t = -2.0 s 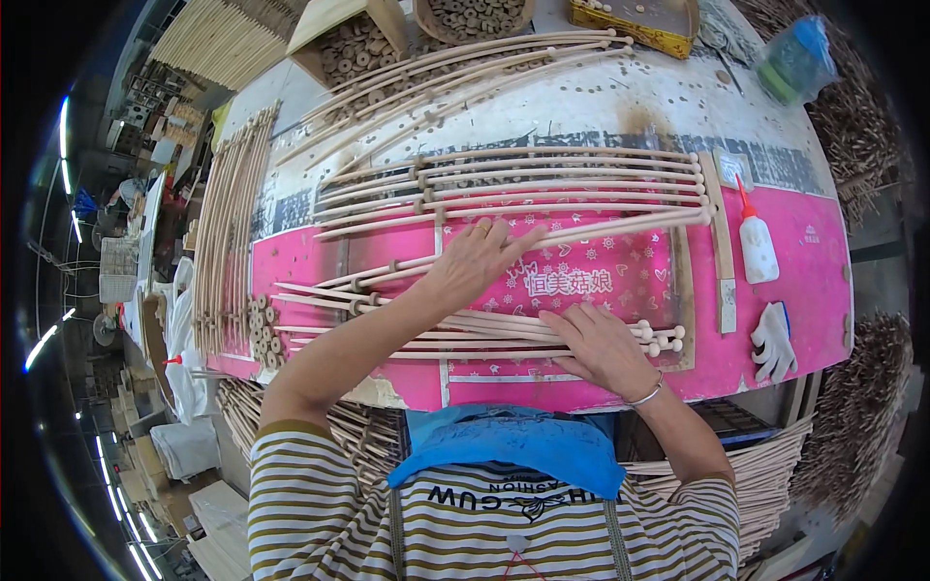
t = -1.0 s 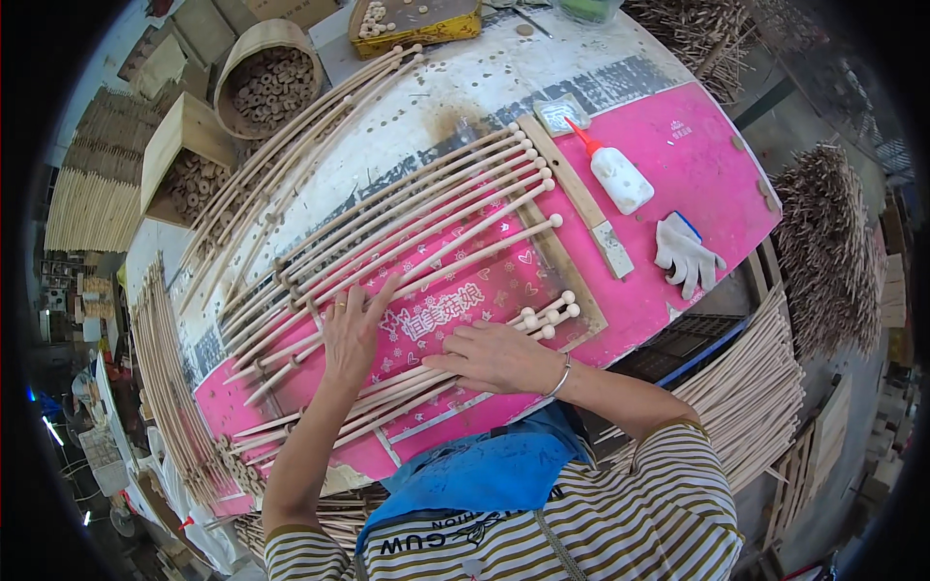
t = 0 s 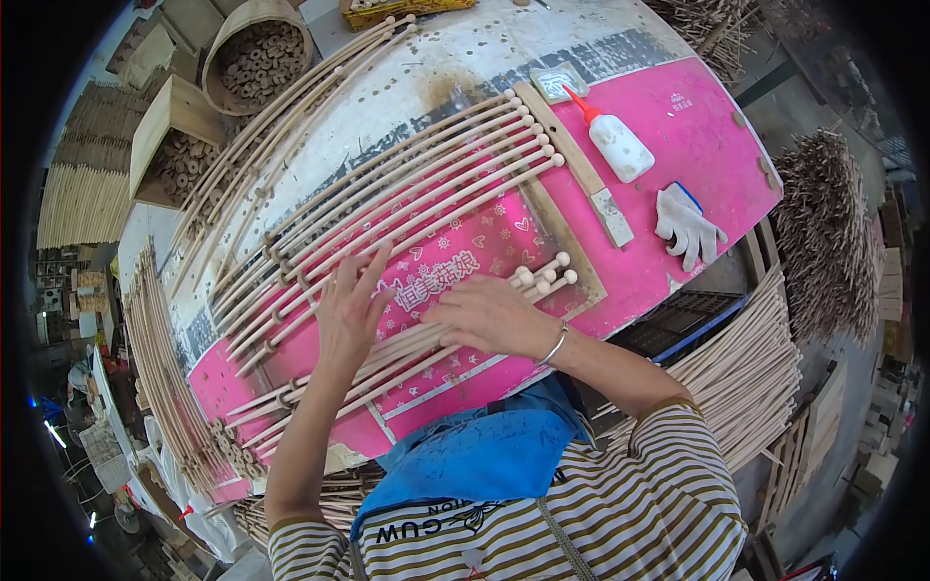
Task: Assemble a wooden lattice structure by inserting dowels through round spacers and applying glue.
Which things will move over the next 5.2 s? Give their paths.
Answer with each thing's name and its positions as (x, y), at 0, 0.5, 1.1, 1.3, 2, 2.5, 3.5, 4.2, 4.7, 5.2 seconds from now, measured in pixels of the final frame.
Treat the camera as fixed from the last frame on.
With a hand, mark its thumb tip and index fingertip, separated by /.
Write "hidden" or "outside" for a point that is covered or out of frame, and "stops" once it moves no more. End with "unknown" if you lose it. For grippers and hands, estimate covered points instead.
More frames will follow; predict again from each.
ball-tipped wooden dowel with spacer: hidden (403, 362) (406, 363) (407, 362) (413, 358) (414, 357) (418, 357) (433, 335) stops
ball-tipped wooden dowel with spacer: hidden (392, 337) (401, 353) (403, 352) (407, 348) (408, 347) (413, 345) (428, 321) stops
ball-tipped wooden dowel with spacer: hidden hidden (377, 352) (379, 349) (381, 345) (382, 344) (385, 348) (417, 303) (419, 311) (425, 299)
ball-tipped wooden dowel with spacer: hidden (381, 316) (398, 297) (400, 286) (406, 290) stops
ball-tipped wooden dowel with spacer: hidden (373, 302) (391, 291) (391, 280) (396, 271) (398, 268) (404, 274) stops
ball-tipped wooden dowel with spacer: hidden (366, 297) (387, 288) (385, 277) (386, 265) (388, 261) (398, 260) stops
left hand: (391, 295)/(387, 245) (339, 339)/(336, 302) (363, 316)/(380, 279) (378, 295)/(399, 257) (384, 299)/(398, 255) (387, 268)/(402, 242) (390, 356)/(398, 324) (449, 293)/(470, 264) (442, 304)/(463, 276) (464, 285)/(486, 256)
right hand: (446, 347)/(430, 318) (487, 282)/(479, 260) (508, 292)/(502, 279) (506, 294)/(499, 280) (505, 296)/(496, 282) (505, 297)/(497, 283) (574, 269)/(569, 249) (595, 238)/(598, 218) (593, 243)/(595, 227) (596, 253)/(599, 237)

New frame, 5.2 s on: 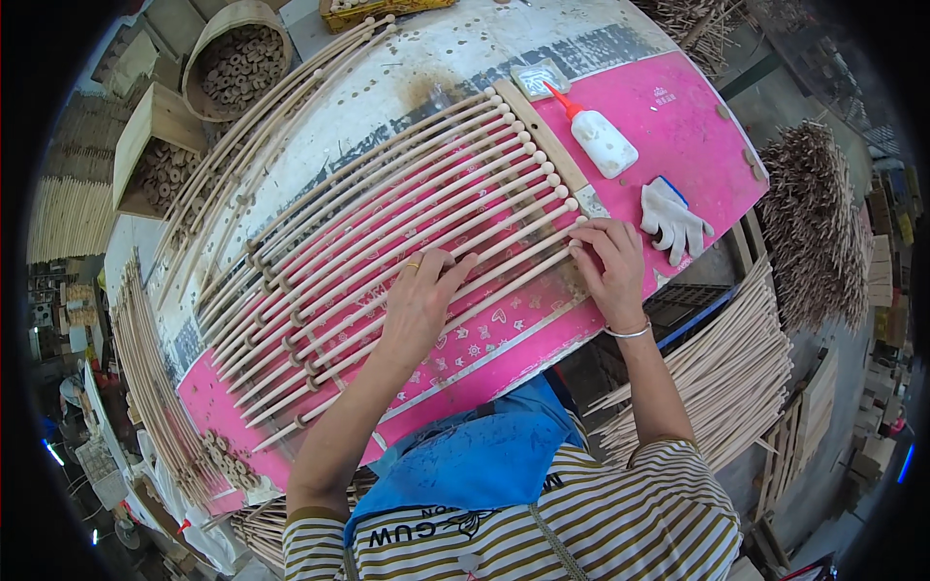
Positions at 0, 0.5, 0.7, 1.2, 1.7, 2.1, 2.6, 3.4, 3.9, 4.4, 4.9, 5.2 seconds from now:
white glue bottle with red nozzle: (603, 141) (603, 141) (603, 141) (603, 141) (603, 141) (603, 141) (603, 141) (603, 141) (603, 141) (603, 141) (597, 133) (538, 117)
ball-tipped wooden dowel with spacer: hidden hidden hidden (242, 172) (239, 165) (214, 209) (427, 347) (432, 328) (435, 329) (424, 348) stops
left hand: (447, 286)/(468, 256) (424, 297)/(437, 266) (385, 272)/(389, 240) (241, 185)/(238, 156) (235, 177)/(234, 167) (230, 190)/(240, 152) (425, 366)/(442, 332) (431, 303)/(447, 275) (445, 303)/(465, 270) (441, 289)/(416, 231) (373, 195)/(353, 165) (375, 196)/(355, 165)
right hand: (579, 249)/(581, 233) (576, 231)/(575, 217) (582, 221)/(582, 207) (522, 317)/(517, 306) (523, 324)/(518, 311) (521, 317)/(517, 306) (593, 274)/(594, 259) (581, 251)/(583, 220) (584, 253)/(585, 223) (626, 184)/(650, 144) (595, 159)/(619, 130) (548, 141)/(556, 103)

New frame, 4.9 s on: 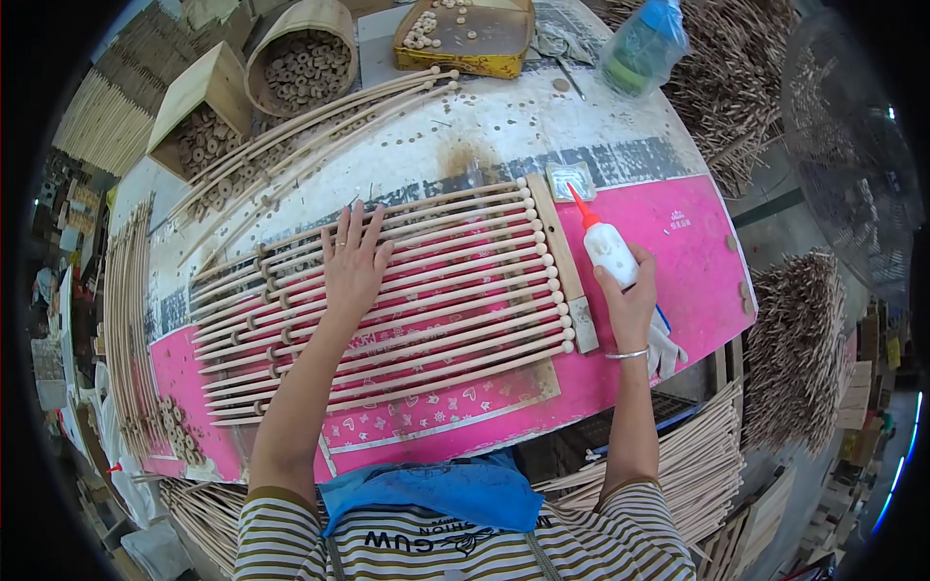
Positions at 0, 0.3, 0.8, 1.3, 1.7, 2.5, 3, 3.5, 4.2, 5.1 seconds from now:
white glue bottle with red nozzle: (607, 248) (558, 224) (543, 216) (542, 220) (544, 223) (549, 229) (551, 238) (551, 249) (557, 265) (564, 285)
right hand: (599, 270)/(629, 247) (561, 247)/(579, 212) (546, 236)/(563, 204) (547, 239)/(563, 210) (547, 242)/(565, 212) (552, 247)/(572, 217) (554, 257)/(571, 226) (554, 268)/(572, 238) (560, 282)/(579, 253) (567, 302)/(588, 273)

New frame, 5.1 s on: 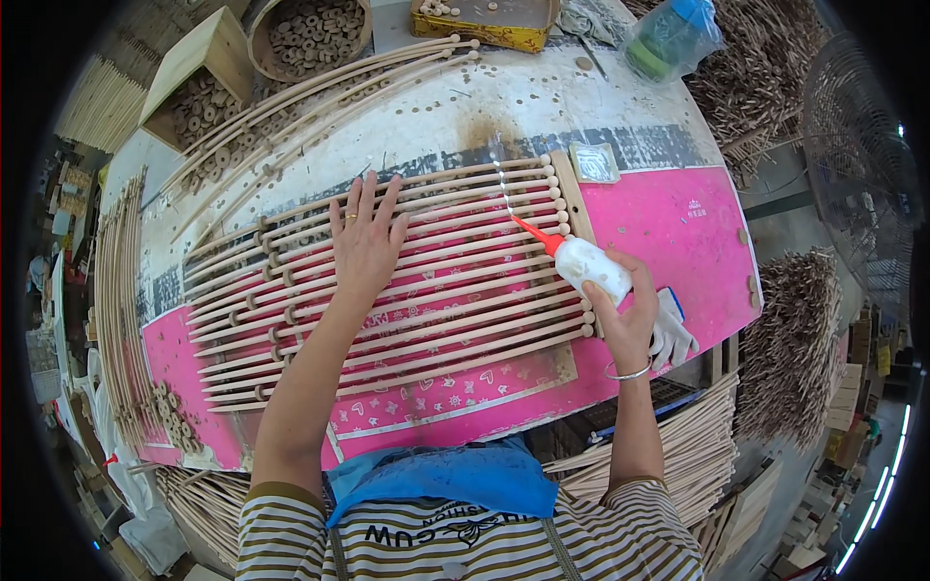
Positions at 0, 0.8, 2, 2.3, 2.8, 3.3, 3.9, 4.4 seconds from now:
white glue bottle with red nozzle: (589, 269) (589, 287) (595, 313) (592, 316) (597, 328) (600, 342) (606, 351) (599, 356)
right hand: (588, 285)/(610, 257) (587, 305)/(609, 279) (591, 329)/(615, 304) (589, 334)/(613, 309) (592, 345)/(617, 321) (596, 358)/(621, 334) (601, 370)/(626, 346) (595, 375)/(622, 352)

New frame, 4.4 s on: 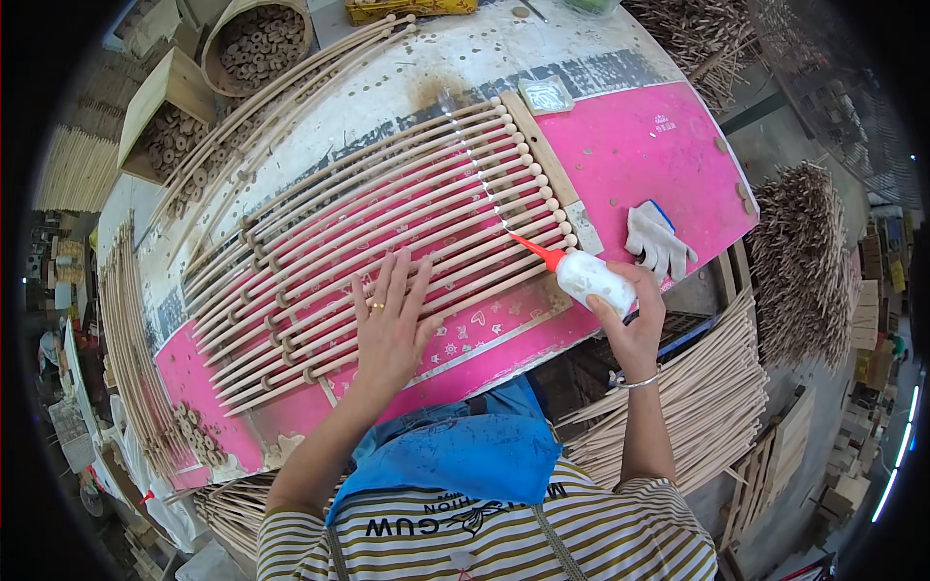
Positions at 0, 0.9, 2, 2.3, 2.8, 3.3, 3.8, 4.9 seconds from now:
white glue bottle with red nozzle: (591, 280) (592, 297) (604, 320) (609, 304) (589, 140) (594, 153) stops
ball-tipped wooden dowel with spacer: (397, 334) (397, 334) (397, 334) (397, 334) (397, 334) (339, 357) (322, 371) (370, 361)
right hand: (590, 300)/(612, 270) (592, 316)/(612, 289) (600, 336)/(623, 310) (609, 319)/(629, 292) (588, 148)/(612, 133) (508, 272)/(503, 262) (424, 347)/(414, 323) (371, 372)/(358, 349)

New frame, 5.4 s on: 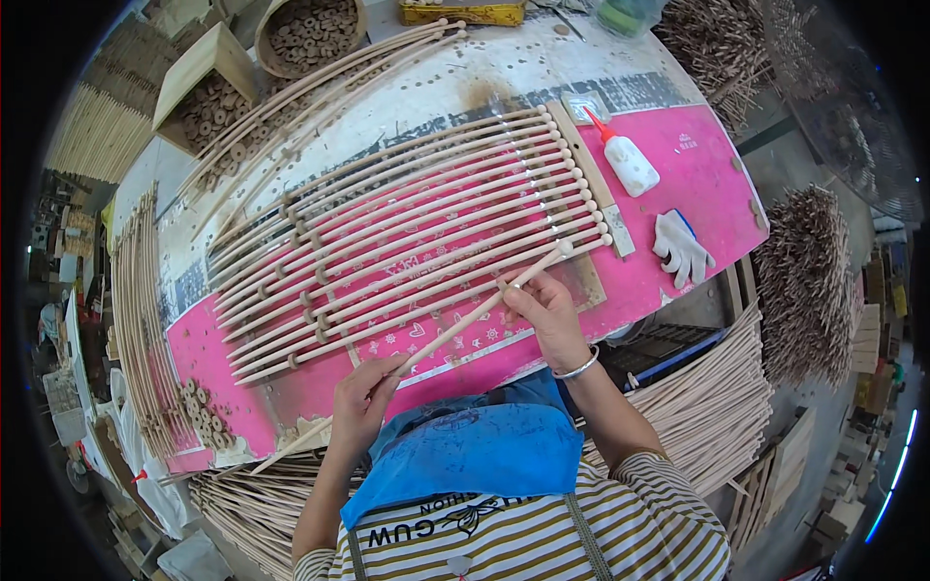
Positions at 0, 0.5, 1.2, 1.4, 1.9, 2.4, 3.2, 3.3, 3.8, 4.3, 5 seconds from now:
ball-tipped wooden dowel with spacer: (424, 353) (424, 356) (447, 342) (451, 336) (452, 321) (451, 324) stops
ball-tipped wooden dowel with spacer: (421, 311) (421, 311) (421, 311) (421, 311) (421, 311) (425, 308) (467, 325) (467, 326) (459, 336) (430, 362) (424, 358)
left hand: (397, 381)/(403, 358) (408, 373)/(416, 355) (443, 350)/(454, 334) (451, 342)/(463, 325) (453, 334)/(465, 315) (436, 314)/(446, 294) (356, 376)/(346, 334) (371, 388)/(365, 354) (395, 388)/(399, 346) (445, 367)/(446, 316) (422, 370)/(430, 349)
right hand: (506, 293)/(500, 281) (542, 298)/(531, 282) (593, 293)/(600, 284) (580, 301)/(588, 271) (576, 285)/(578, 261) (576, 284)/(579, 259) (596, 275)/(570, 287) (594, 275)/(569, 287) (550, 292)/(533, 302) (469, 354)/(457, 334) (569, 302)/(553, 282)

